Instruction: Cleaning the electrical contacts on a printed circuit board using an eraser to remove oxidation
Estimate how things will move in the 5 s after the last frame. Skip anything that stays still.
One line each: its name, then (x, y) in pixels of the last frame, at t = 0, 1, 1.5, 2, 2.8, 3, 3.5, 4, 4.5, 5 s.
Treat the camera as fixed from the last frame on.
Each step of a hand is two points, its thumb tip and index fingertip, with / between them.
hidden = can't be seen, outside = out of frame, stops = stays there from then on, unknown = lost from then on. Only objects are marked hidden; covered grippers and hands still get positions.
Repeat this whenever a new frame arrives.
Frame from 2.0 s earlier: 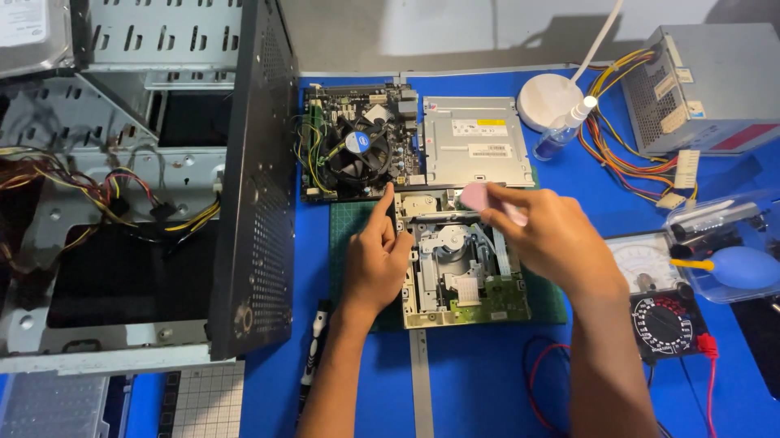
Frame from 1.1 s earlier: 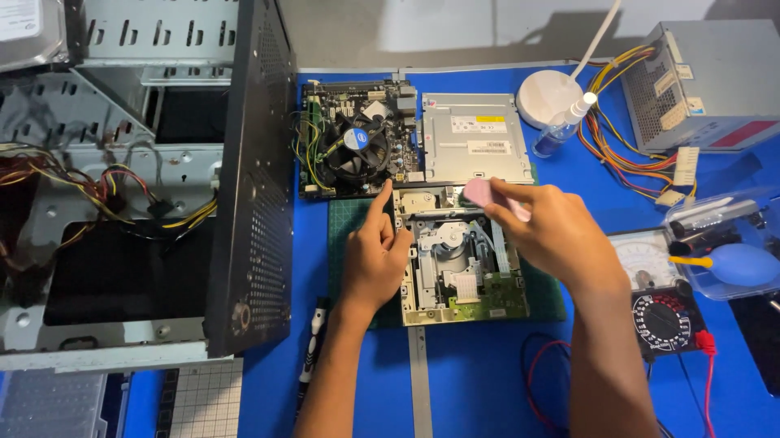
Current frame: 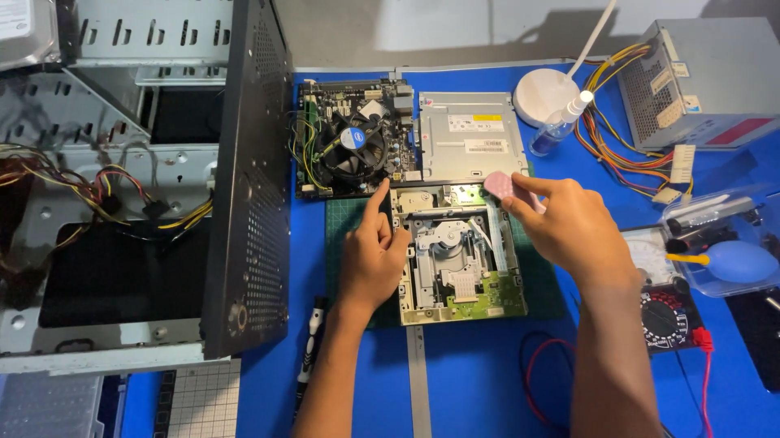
pink cleaning brush: (511, 191) (511, 198) (499, 193) (506, 191) (491, 196) (500, 193) (480, 196) (474, 201) (482, 199) (450, 204)
right hand: (507, 197)/(511, 180) (505, 207)/(509, 186) (497, 201)/(500, 180) (501, 200)/(506, 179) (485, 201)/(485, 178) (497, 201)/(499, 179) (476, 200)/(475, 176) (470, 214)/(466, 189) (477, 203)/(474, 180) (457, 223)/(439, 189)

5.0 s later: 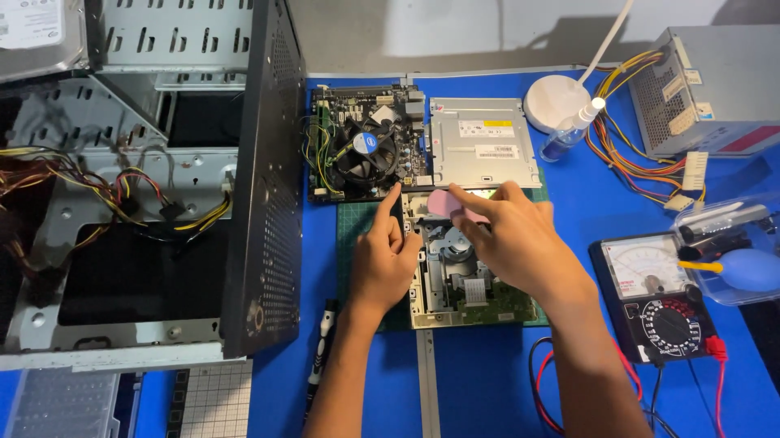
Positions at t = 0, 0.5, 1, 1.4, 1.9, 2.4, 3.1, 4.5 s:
pink cleaning brush: (457, 208) (453, 204) (457, 202) (450, 204) (447, 205) (449, 203) (443, 202) (429, 206)
right hand: (464, 227)/(446, 193) (463, 214)/(449, 188) (462, 211)/(450, 187) (457, 212)/(443, 188) (455, 211)/(446, 194) (458, 209)/(450, 191) (455, 213)/(445, 192) (442, 219)/(429, 195)

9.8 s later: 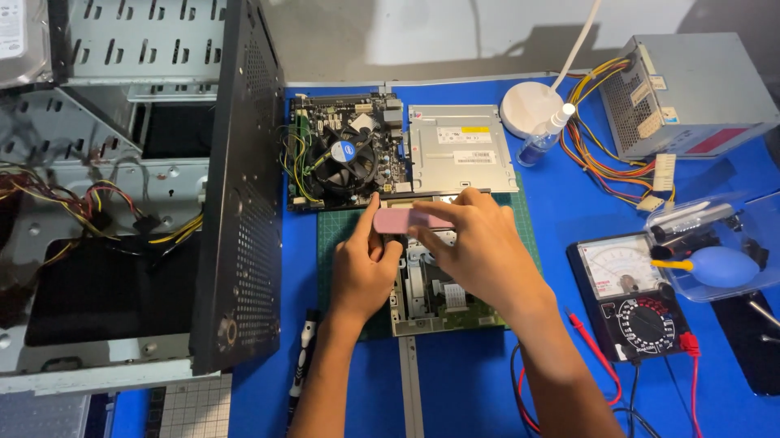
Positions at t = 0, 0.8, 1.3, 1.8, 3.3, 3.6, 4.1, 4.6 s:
pink cleaning brush: (411, 220) (414, 218) (418, 211) (413, 216) (426, 198) (432, 198) (429, 202) (474, 199)
right hand: (421, 231)/(410, 211) (428, 229)/(416, 209) (427, 224)/(419, 200) (427, 230)/(415, 206) (437, 214)/(433, 191) (436, 210)/(437, 190) (437, 212)/(437, 194) (473, 204)/(481, 188)

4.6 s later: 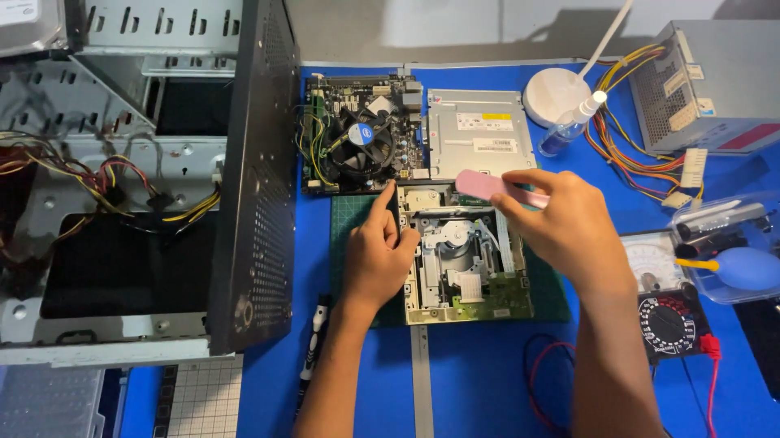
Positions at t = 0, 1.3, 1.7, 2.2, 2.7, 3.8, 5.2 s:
right hand: (494, 193)/(501, 177) (497, 203)/(504, 188) (485, 198)/(490, 193) (492, 189)/(501, 190) (493, 192)/(499, 192) (509, 189)/(512, 187) (504, 193)/(508, 192)

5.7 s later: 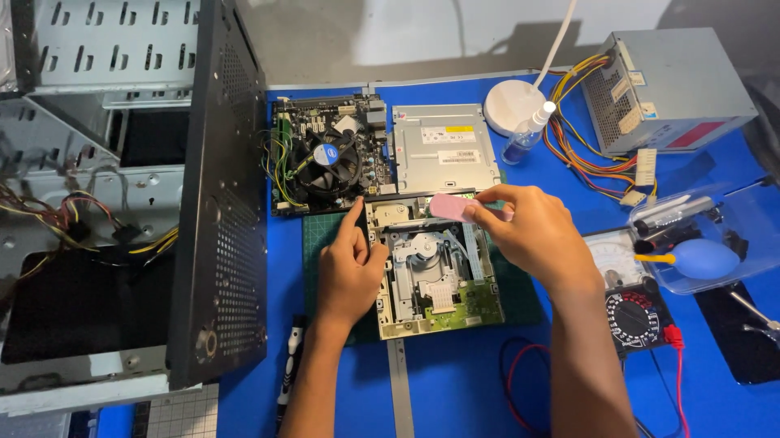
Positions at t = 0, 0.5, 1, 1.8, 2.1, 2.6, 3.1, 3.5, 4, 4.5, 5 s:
pink cleaning brush: (464, 209) (466, 209) (471, 210) (466, 212) (467, 211) (478, 207) (484, 204) (490, 200) (473, 203) (477, 201) (456, 206)
right hand: (467, 206)/(473, 205) (469, 207)/(474, 205) (475, 205)/(478, 205) (471, 207)/(473, 207) (471, 208)/(474, 207) (480, 204)/(485, 203) (490, 199)/(494, 202) (497, 197)/(500, 197) (479, 199)/(483, 199) (483, 198)/(487, 198) (461, 201)/(464, 203)

